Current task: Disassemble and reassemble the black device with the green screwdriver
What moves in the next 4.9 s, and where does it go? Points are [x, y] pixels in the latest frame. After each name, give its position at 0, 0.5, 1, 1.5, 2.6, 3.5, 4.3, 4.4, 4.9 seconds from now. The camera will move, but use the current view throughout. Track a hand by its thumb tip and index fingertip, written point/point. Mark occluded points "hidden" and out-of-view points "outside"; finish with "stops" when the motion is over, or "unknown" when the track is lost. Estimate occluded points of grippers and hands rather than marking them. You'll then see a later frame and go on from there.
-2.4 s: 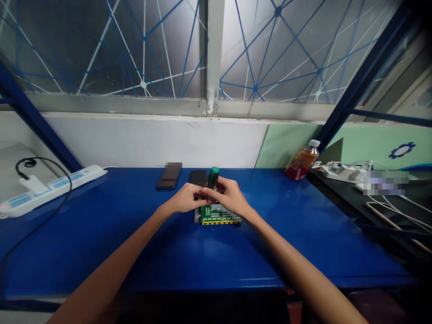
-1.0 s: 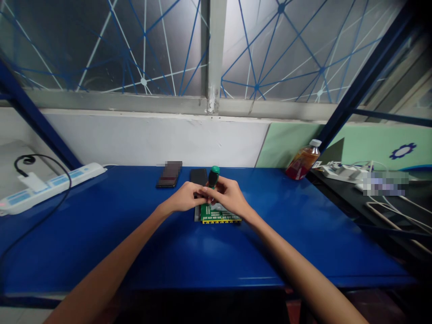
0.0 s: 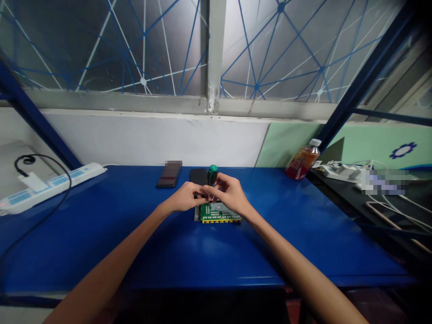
right hand: [205, 188]/[210, 188] [205, 187]/[208, 187] [204, 188]/[209, 189] [205, 187]/[208, 188] [205, 187]/[207, 188] [207, 183]/[212, 189] [210, 181]/[211, 185] [209, 181]/[211, 185] [206, 186]/[212, 190]

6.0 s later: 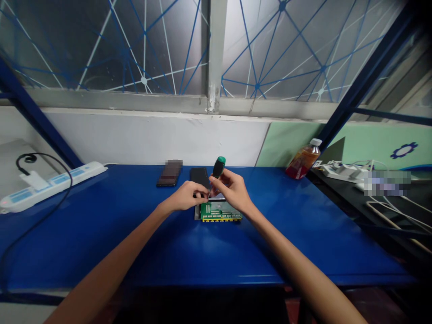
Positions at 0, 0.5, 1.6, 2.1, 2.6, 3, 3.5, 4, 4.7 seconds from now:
green and black screwdriver: [217, 172] [251, 174] [246, 188] [245, 187] [248, 188] [252, 190] stops
green circuit board with yellow ports: [220, 212] [220, 212] [222, 210] [222, 210] [223, 211] [221, 198] [222, 187] [219, 181] [220, 176]
left hand: [206, 201]/[209, 201] [216, 190]/[219, 190] [221, 226]/[222, 206] [218, 226]/[221, 206] [218, 223]/[224, 198] [217, 206]/[219, 186] [212, 196]/[212, 177] [209, 188]/[209, 169] [208, 188]/[204, 165]
right hand: [211, 179]/[211, 180] [245, 175]/[249, 179] [239, 190]/[245, 183] [239, 188]/[243, 182] [227, 198]/[230, 191] [224, 208]/[224, 187] [228, 198]/[230, 176] [234, 191]/[237, 170] [236, 188]/[241, 165]

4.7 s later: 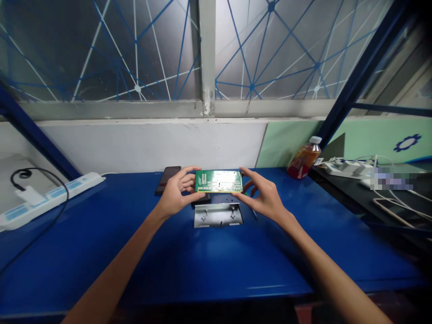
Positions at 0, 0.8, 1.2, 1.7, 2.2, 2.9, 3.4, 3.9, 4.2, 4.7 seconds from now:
green circuit board with yellow ports: [219, 182] [218, 183] [216, 187] [216, 189] [219, 191] [218, 189] [216, 185] [217, 186] [216, 182] [219, 186]
left hand: [206, 195]/[201, 171] [204, 182]/[204, 195] [199, 178]/[192, 203] [202, 179]/[189, 203] [204, 183]/[194, 208] [204, 181]/[199, 205] [202, 178]/[200, 196] [200, 178]/[202, 193] [199, 178]/[200, 196] [205, 185]/[205, 203]
right hand: [235, 193]/[239, 169] [240, 180]/[237, 189] [237, 183]/[229, 182] [237, 183]/[236, 191] [237, 181]/[232, 183] [238, 181]/[234, 178] [238, 187]/[235, 174] [236, 194]/[234, 177] [243, 184]/[240, 171] [242, 180]/[238, 174]

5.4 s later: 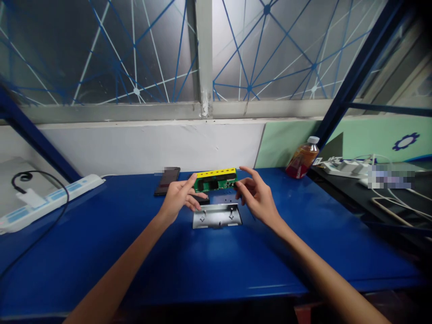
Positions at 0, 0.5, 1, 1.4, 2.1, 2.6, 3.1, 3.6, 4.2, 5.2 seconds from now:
green and black screwdriver: [249, 206] [249, 206] [249, 206] [249, 206] [249, 206] [242, 193] [242, 190] [252, 175] [249, 173] [240, 176]
green circuit board with yellow ports: [215, 181] [216, 184] [220, 202] [219, 216] stops
left hand: [198, 177]/[198, 189] [198, 178]/[198, 191] [205, 202]/[208, 199] [208, 232]/[211, 209] [205, 233]/[216, 210] [220, 235]/[225, 208] [220, 231]/[224, 213] [223, 236]/[226, 211] [222, 230]/[226, 213] [217, 206]/[214, 203]
right hand: [239, 184]/[239, 169] [238, 182]/[235, 189] [233, 207]/[230, 204] [234, 228]/[225, 204] [235, 230]/[227, 208] [239, 185]/[243, 183] [236, 190]/[242, 189] [248, 169]/[250, 169] [248, 170]/[251, 169] [243, 172]/[247, 172]

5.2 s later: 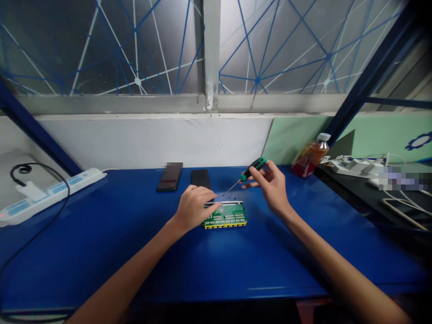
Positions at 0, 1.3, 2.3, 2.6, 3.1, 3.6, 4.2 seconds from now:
green and black screwdriver: [248, 173] [247, 176] [251, 176] [250, 177] [248, 177] [245, 180] [243, 182]
left hand: [221, 204]/[218, 200] [220, 199]/[221, 203] [234, 228]/[235, 213] stops
right hand: [251, 168]/[254, 168] [246, 175]/[252, 168] [246, 181]/[251, 157] [245, 181]/[251, 158] [244, 183]/[249, 160] [245, 184]/[244, 161] [241, 186]/[243, 161]

